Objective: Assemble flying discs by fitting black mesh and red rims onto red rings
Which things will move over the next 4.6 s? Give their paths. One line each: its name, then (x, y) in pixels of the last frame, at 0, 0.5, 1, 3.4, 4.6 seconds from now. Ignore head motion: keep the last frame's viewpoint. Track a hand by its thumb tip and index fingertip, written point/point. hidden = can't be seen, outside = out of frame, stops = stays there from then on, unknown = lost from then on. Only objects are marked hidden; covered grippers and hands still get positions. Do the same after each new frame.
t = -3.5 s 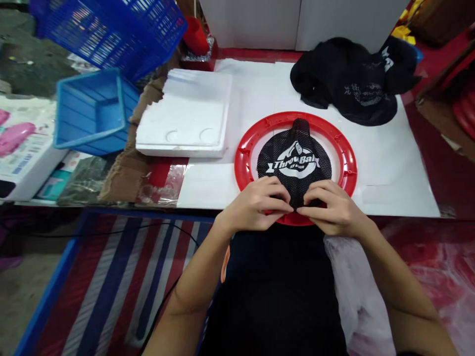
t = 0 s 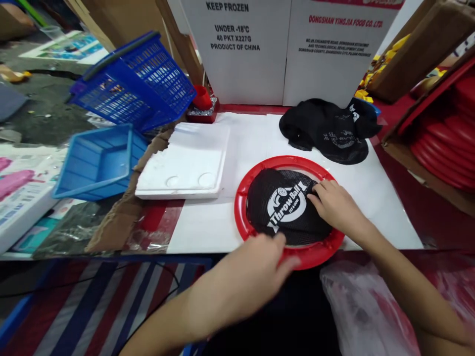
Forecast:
red plastic ring with pegs: (291, 211) (280, 225) (281, 250) (268, 232) (283, 239)
black Throw Ball mesh: (288, 206) (280, 227) (281, 245) (273, 228) (286, 233)
left hand: (289, 257)/(281, 258) (287, 198)/(284, 193) (292, 203)/(287, 200) unknown
right hand: (310, 197)/(314, 195) (300, 199)/(300, 199) (295, 197)/(289, 190) (298, 180)/(291, 180) (305, 184)/(296, 181)

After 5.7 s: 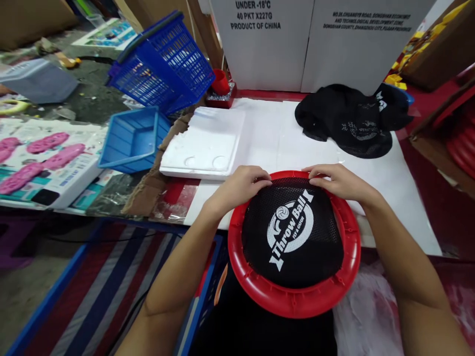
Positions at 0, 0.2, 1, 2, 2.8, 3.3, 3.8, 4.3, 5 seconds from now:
red plastic ring with pegs: (294, 243) (294, 244) (294, 242) (292, 242) (292, 244) (294, 249) (294, 247) (296, 247) (301, 214)
black Throw Ball mesh: (292, 232) (293, 233) (292, 232) (290, 230) (290, 232) (293, 236) (292, 234) (293, 235) (304, 204)
left hand: (270, 181)/(273, 185) (270, 180)/(274, 184) (284, 182)/(286, 184) (280, 178)/(285, 180) (280, 178)/(299, 173) (281, 186)/(306, 187) (283, 187)/(303, 186) (285, 184)/(302, 179) (283, 194)/(292, 173)
right hand: (311, 180)/(312, 186) (312, 179)/(312, 186) (299, 179)/(300, 184) (289, 176)/(289, 180) (292, 177)/(291, 179) (301, 172)/(299, 177) (304, 182)/(308, 188) (311, 186)/(316, 188) (331, 190)/(315, 166)

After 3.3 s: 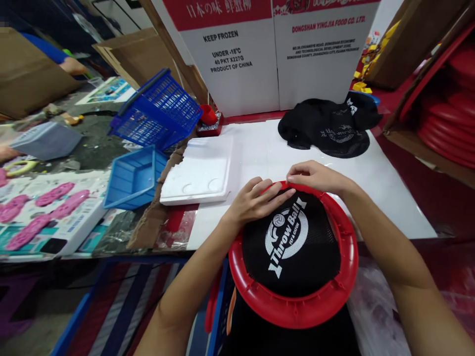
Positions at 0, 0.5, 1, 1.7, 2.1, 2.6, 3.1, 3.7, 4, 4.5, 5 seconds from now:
red plastic ring with pegs: (293, 254) (293, 253) (295, 252) (298, 220) (290, 234) (288, 244) (290, 244) (288, 246) (287, 246) (290, 245) (290, 233)
black Throw Ball mesh: (290, 241) (290, 240) (290, 241) (299, 209) (292, 224) (291, 235) (295, 233) (293, 233) (292, 234) (294, 233) (293, 225)
left hand: (274, 196)/(294, 193) (276, 197)/(293, 193) (276, 194)/(291, 187) (277, 204)/(283, 183) (285, 187)/(281, 183) (278, 195)/(274, 194) (272, 184)/(270, 189) (279, 184)/(279, 187) (280, 182)/(281, 187) (277, 183)/(276, 187) (283, 203)/(272, 197)
right hand: (288, 180)/(287, 185) (292, 189)/(297, 194) (298, 191)/(304, 193) (321, 192)/(303, 172) (304, 187)/(303, 185) (298, 194)/(301, 197) (299, 184)/(302, 188) (296, 183)/(298, 187) (290, 184)/(291, 187) (288, 184)/(288, 187) (330, 187)/(333, 191)

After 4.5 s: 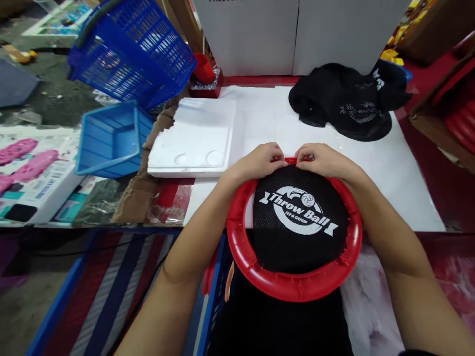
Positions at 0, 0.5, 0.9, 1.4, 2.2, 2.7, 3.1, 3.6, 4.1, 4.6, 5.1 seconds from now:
red plastic ring with pegs: (295, 229) (296, 218) (295, 233) (298, 223) (301, 220) (300, 219) (301, 222) (297, 219) stops
black Throw Ball mesh: (300, 218) (300, 210) (298, 230) (301, 220) (305, 214) (304, 214) (304, 217) (301, 213) stops
left hand: (286, 163)/(283, 167) (292, 186)/(279, 179) (289, 196)/(282, 191) (278, 164)/(277, 169) (279, 159)/(279, 164) (280, 159)/(281, 164) (275, 168)/(271, 171) (269, 162)/(268, 168) (269, 161)/(271, 165) (272, 159)/(279, 156) (293, 159)/(294, 161)
right hand: (299, 165)/(298, 168) (344, 173)/(347, 177) (307, 185)/(304, 184) (321, 164)/(321, 166) (324, 166)/(328, 170) (322, 164)/(320, 168) (306, 179)/(296, 171) (313, 162)/(314, 166) (312, 158)/(310, 166) (307, 158)/(307, 162) (303, 155)/(306, 161)

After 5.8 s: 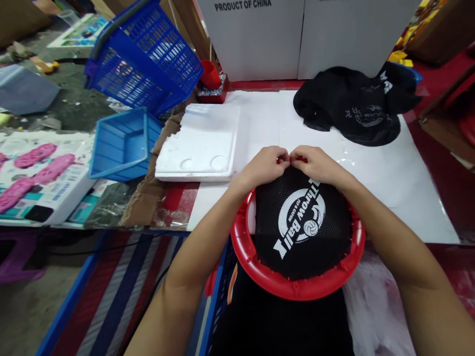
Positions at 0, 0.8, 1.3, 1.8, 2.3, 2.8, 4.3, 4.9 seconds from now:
red plastic ring with pegs: (298, 227) (298, 229) (314, 186) (301, 222) (303, 224) (300, 221) (302, 228) (303, 229)
black Throw Ball mesh: (301, 221) (301, 222) (315, 182) (301, 219) (303, 218) (300, 217) (302, 222) (303, 224)
left hand: (287, 165)/(287, 169) (282, 169)/(285, 171) (290, 162)/(287, 157) (284, 172)/(282, 173) (279, 167)/(282, 163) (279, 164)/(281, 163) (295, 176)/(297, 172) (297, 177)/(294, 176)
right hand: (295, 165)/(292, 168) (294, 164)/(290, 168) (332, 148)/(332, 149) (315, 181)/(310, 172) (322, 166)/(325, 170) (320, 165)/(321, 171) (308, 165)/(308, 170) (309, 165)/(307, 171)

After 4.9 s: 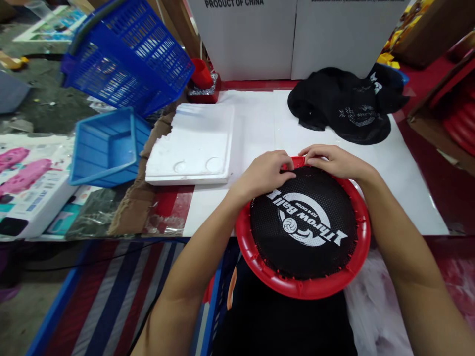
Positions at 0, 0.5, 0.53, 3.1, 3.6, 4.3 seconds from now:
red plastic ring with pegs: (303, 227) (299, 226) (298, 226) hidden (291, 197) (299, 215)
black Throw Ball mesh: (303, 222) (298, 219) (297, 219) hidden (290, 190) (299, 211)
smooth red rim: hidden hidden hidden hidden outside (333, 186)
left hand: (295, 175)/(292, 174) (286, 161)/(288, 146) (286, 161)/(287, 146) unknown
right hand: (307, 163)/(304, 169) (296, 162)/(295, 167) (296, 161)/(295, 167) unknown

